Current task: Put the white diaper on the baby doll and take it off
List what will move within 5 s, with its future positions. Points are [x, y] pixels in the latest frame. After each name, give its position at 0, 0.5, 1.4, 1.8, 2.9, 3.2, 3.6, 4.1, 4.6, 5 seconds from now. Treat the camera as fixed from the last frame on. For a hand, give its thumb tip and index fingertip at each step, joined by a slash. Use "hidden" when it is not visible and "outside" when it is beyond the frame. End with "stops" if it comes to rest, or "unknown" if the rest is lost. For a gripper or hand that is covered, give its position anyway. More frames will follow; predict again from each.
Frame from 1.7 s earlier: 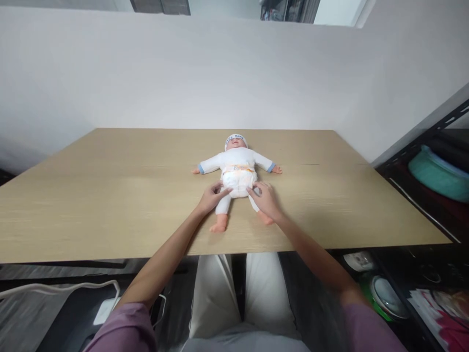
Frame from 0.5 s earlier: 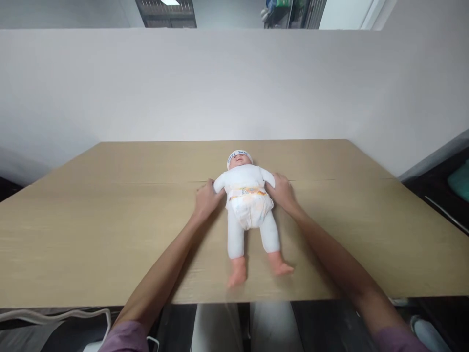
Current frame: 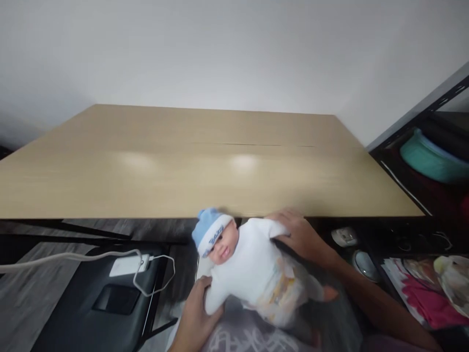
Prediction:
baby doll in white outfit: [256, 269] [251, 297] [250, 293] [250, 293] [244, 293] [238, 301] [238, 295] [238, 296] stops
white diaper: [282, 291] [275, 302] [275, 304] [281, 313] [300, 314] [284, 261] [259, 234] [259, 234] [259, 234] [261, 266]
left hand: [219, 299]/[217, 283] [222, 335]/[217, 310] [265, 306]/[267, 307] [259, 327]/[260, 325] [298, 318]/[293, 290] [292, 334]/[291, 306] [288, 349]/[289, 323] [286, 344]/[288, 318] stops
right hand: [274, 231]/[264, 220] [262, 257]/[257, 249] [266, 280]/[257, 276] [271, 298]/[271, 300] [293, 312]/[286, 305] [278, 269]/[277, 265] [266, 244]/[267, 235] unknown

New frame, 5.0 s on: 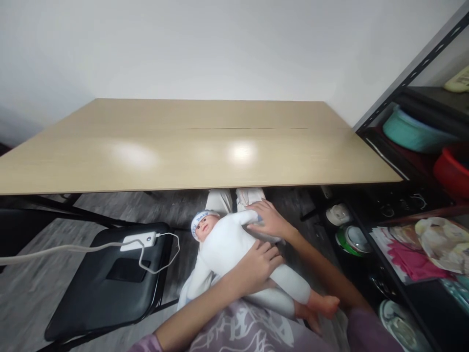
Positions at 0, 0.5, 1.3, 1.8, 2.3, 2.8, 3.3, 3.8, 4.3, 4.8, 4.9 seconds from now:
baby doll in white outfit: [236, 253] [233, 264] [253, 200] [246, 196] [240, 164] [238, 132] [237, 122] [237, 120] [237, 126] [237, 117] [237, 117]
left hand: [277, 282]/[281, 263] [201, 281]/[190, 273] [223, 196]/[215, 181] [214, 190]/[210, 176] [214, 160]/[209, 155] [217, 131]/[209, 127] [216, 125]/[208, 119] [199, 121]/[199, 126] unknown
right hand: [251, 223]/[246, 210] [234, 228]/[231, 218] [275, 181]/[275, 175] [278, 181]/[278, 174] [267, 157]/[270, 157] [259, 132]/[261, 131] [254, 123]/[259, 120] [273, 123]/[270, 124] [274, 127]/[274, 127] stops

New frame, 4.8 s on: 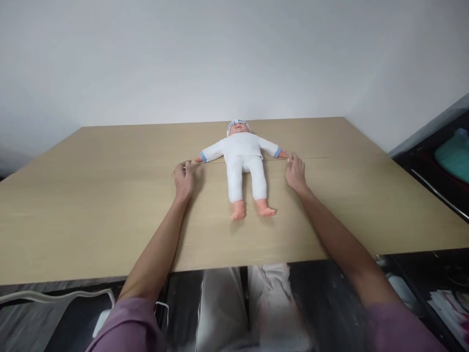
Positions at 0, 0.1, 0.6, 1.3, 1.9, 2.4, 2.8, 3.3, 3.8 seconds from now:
white diaper: [273, 301] [273, 301] [273, 301] [283, 334] [261, 276] [262, 278] [260, 275] [254, 260] [253, 260]
left hand: [187, 162]/[192, 161] [193, 169]/[195, 167] [253, 309]/[253, 303] outside [256, 307]/[250, 291] [253, 292]/[251, 285] [252, 292]/[251, 287] [218, 230]/[218, 222] [242, 203]/[269, 197]
right hand: [289, 158]/[290, 152] [290, 165]/[289, 159] [303, 294]/[299, 285] outside [266, 294]/[268, 265] [277, 268]/[287, 269] [251, 251]/[250, 239] [243, 252]/[238, 224] [243, 251]/[239, 225]

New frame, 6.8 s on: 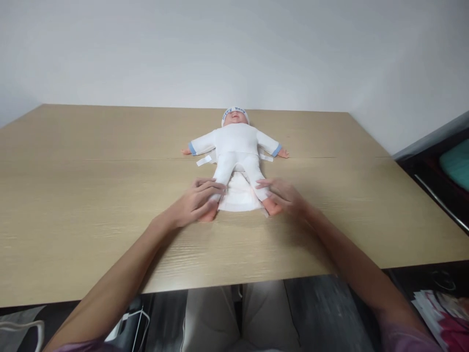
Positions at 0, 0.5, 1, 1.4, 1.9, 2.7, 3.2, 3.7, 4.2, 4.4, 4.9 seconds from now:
white diaper: [240, 192] [240, 186] [236, 153] [238, 174] [239, 187] [241, 192] [240, 193] [236, 193] [238, 194] stops
left hand: [216, 203]/[227, 196] [224, 196]/[224, 192] [221, 135]/[222, 140] [223, 153]/[221, 162] [214, 164]/[212, 161] [263, 184]/[259, 170] [257, 181]/[256, 160] [207, 186]/[201, 184] [206, 175]/[204, 185] [226, 171]/[223, 181] [223, 173]/[218, 169]
right hand: [266, 195]/[257, 187] [259, 190]/[253, 189] [249, 138]/[248, 141] [250, 156]/[247, 158] [277, 176]/[278, 169] [279, 180]/[283, 187] [253, 172]/[252, 173] [226, 186]/[222, 181] [218, 183]/[220, 175] [222, 180]/[219, 169] [232, 169]/[224, 159]

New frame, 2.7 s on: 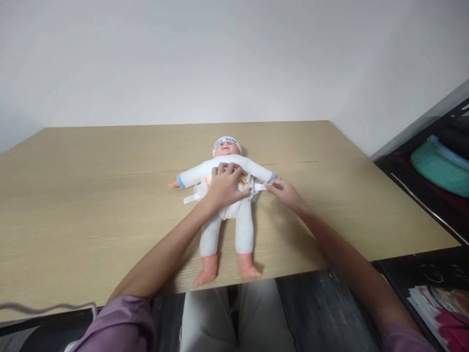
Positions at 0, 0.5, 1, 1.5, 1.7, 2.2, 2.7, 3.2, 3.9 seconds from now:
white diaper: [230, 198] [228, 198] [225, 199] [227, 200] [227, 199] [229, 198] [228, 199] [227, 189] [225, 189]
left hand: [250, 189]/[246, 177] [242, 186]/[241, 167] [198, 195]/[193, 192] [196, 184]/[195, 193] [213, 179]/[212, 188] [211, 181]/[208, 178] [224, 230]/[222, 231] [226, 207]/[214, 215] [223, 207]/[214, 208]
right hand: [263, 185]/[269, 191] [237, 178]/[238, 180] [213, 192]/[210, 189] [207, 191]/[209, 183] [211, 187]/[208, 178] [220, 177]/[212, 169] [238, 224]/[239, 224] [234, 211]/[235, 208] [232, 211]/[237, 205]

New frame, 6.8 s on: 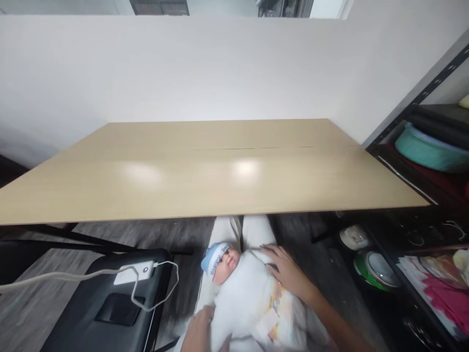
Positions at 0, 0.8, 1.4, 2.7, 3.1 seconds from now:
white diaper: [287, 317] [285, 308] [312, 336] hidden hidden
left hand: [229, 301]/[230, 279] [272, 314]/[272, 310] [299, 318]/[292, 290] [296, 322]/[295, 291] [301, 349]/[297, 312]
right hand: [270, 266]/[260, 251] [282, 258]/[280, 259] [304, 321]/[324, 338] unknown

